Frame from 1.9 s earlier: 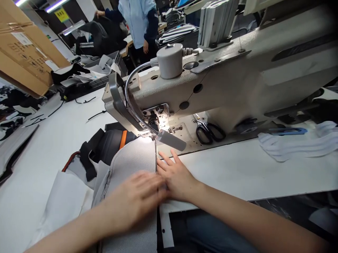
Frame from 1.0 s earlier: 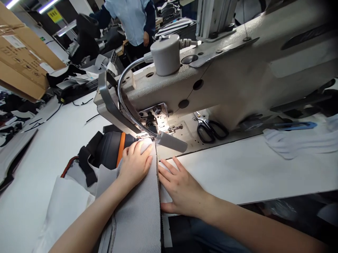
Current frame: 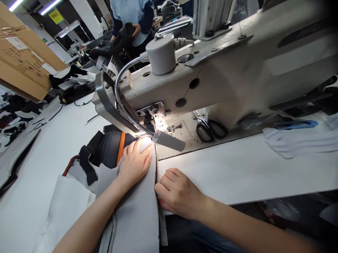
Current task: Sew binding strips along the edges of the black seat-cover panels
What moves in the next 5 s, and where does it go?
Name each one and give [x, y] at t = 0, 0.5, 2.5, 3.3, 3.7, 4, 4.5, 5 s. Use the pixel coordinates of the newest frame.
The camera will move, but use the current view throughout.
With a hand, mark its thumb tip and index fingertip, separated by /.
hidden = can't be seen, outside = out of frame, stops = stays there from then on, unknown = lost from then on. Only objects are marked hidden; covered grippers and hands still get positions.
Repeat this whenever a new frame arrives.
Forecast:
black and grey seat cover with orange stripes: [115, 186] [116, 182] [116, 185] [114, 189] [113, 189] [114, 185] [112, 168] [112, 172]
right hand: [160, 193]/[163, 191] [157, 202]/[157, 204] [165, 178]/[163, 173] [166, 192]/[167, 192] [157, 205]/[159, 203] [164, 197]/[161, 196] [156, 175]/[150, 170] [155, 174]/[156, 172]

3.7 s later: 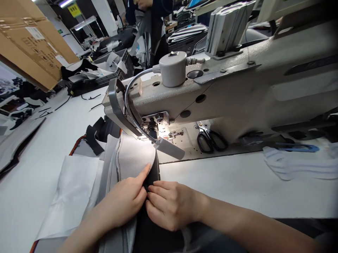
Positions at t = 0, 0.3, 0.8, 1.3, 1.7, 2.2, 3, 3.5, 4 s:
black and grey seat cover with orange stripes: [111, 186] [112, 183] [112, 166] [112, 169] [112, 172] [113, 173] [110, 166] [117, 147] hidden
left hand: [141, 186]/[148, 164] [147, 186]/[152, 161] [143, 164]/[150, 161] [140, 178]/[148, 162] [146, 172]/[152, 160] [145, 163]/[149, 160] [148, 156]/[153, 153] [145, 157]/[151, 155] unknown
right hand: [151, 208]/[153, 206] [159, 201]/[156, 199] [154, 178]/[147, 172] [153, 177]/[154, 175] [157, 171]/[153, 168] [168, 166]/[154, 167] [165, 157]/[157, 153] [161, 160]/[152, 155] unknown

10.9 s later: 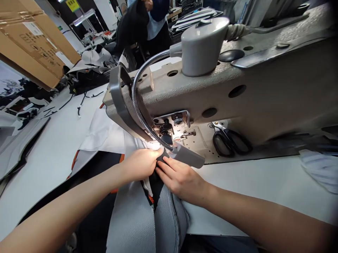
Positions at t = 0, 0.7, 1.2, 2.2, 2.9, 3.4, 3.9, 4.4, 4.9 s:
black and grey seat cover with orange stripes: [111, 172] [111, 168] [104, 167] [99, 169] [102, 158] [104, 154] [106, 149] [101, 157] [103, 155]
left hand: [153, 160]/[159, 160] [147, 165]/[152, 158] [133, 157]/[139, 156] [156, 154]/[160, 161] [148, 156]/[147, 165] unknown
right hand: [165, 175]/[158, 168] [161, 176]/[161, 178] [161, 186]/[162, 186] [161, 174]/[156, 171] [163, 160]/[159, 155] unknown

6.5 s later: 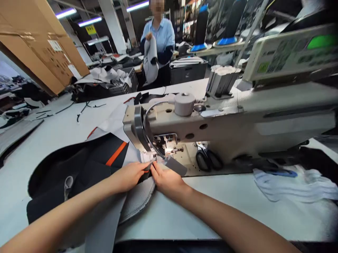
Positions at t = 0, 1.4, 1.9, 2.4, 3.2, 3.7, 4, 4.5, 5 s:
left hand: [145, 174]/[153, 171] [153, 166]/[155, 171] [150, 171]/[153, 170] [150, 167]/[154, 167] [145, 178]/[147, 177] [148, 183]/[154, 176] [139, 183]/[149, 172] [148, 175]/[152, 173] [145, 170]/[145, 174]

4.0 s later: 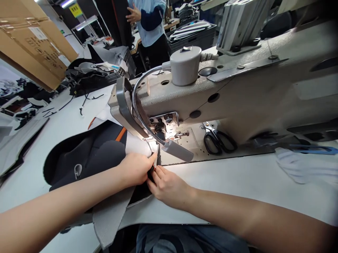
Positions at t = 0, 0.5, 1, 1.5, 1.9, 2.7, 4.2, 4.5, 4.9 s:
left hand: [142, 169]/[152, 159] [150, 161]/[155, 159] [147, 157]/[148, 160] [148, 155]/[154, 152] [147, 152]/[149, 155] [151, 156]/[153, 156] [151, 155]/[152, 158] [153, 157]/[153, 154] [155, 156]/[153, 148]
right hand: [153, 183]/[149, 177] [158, 176]/[152, 170] [156, 175]/[151, 170] [157, 171]/[151, 165] [156, 168]/[150, 163] [153, 180]/[150, 176] [155, 175]/[152, 174] [161, 159]/[155, 158] unknown

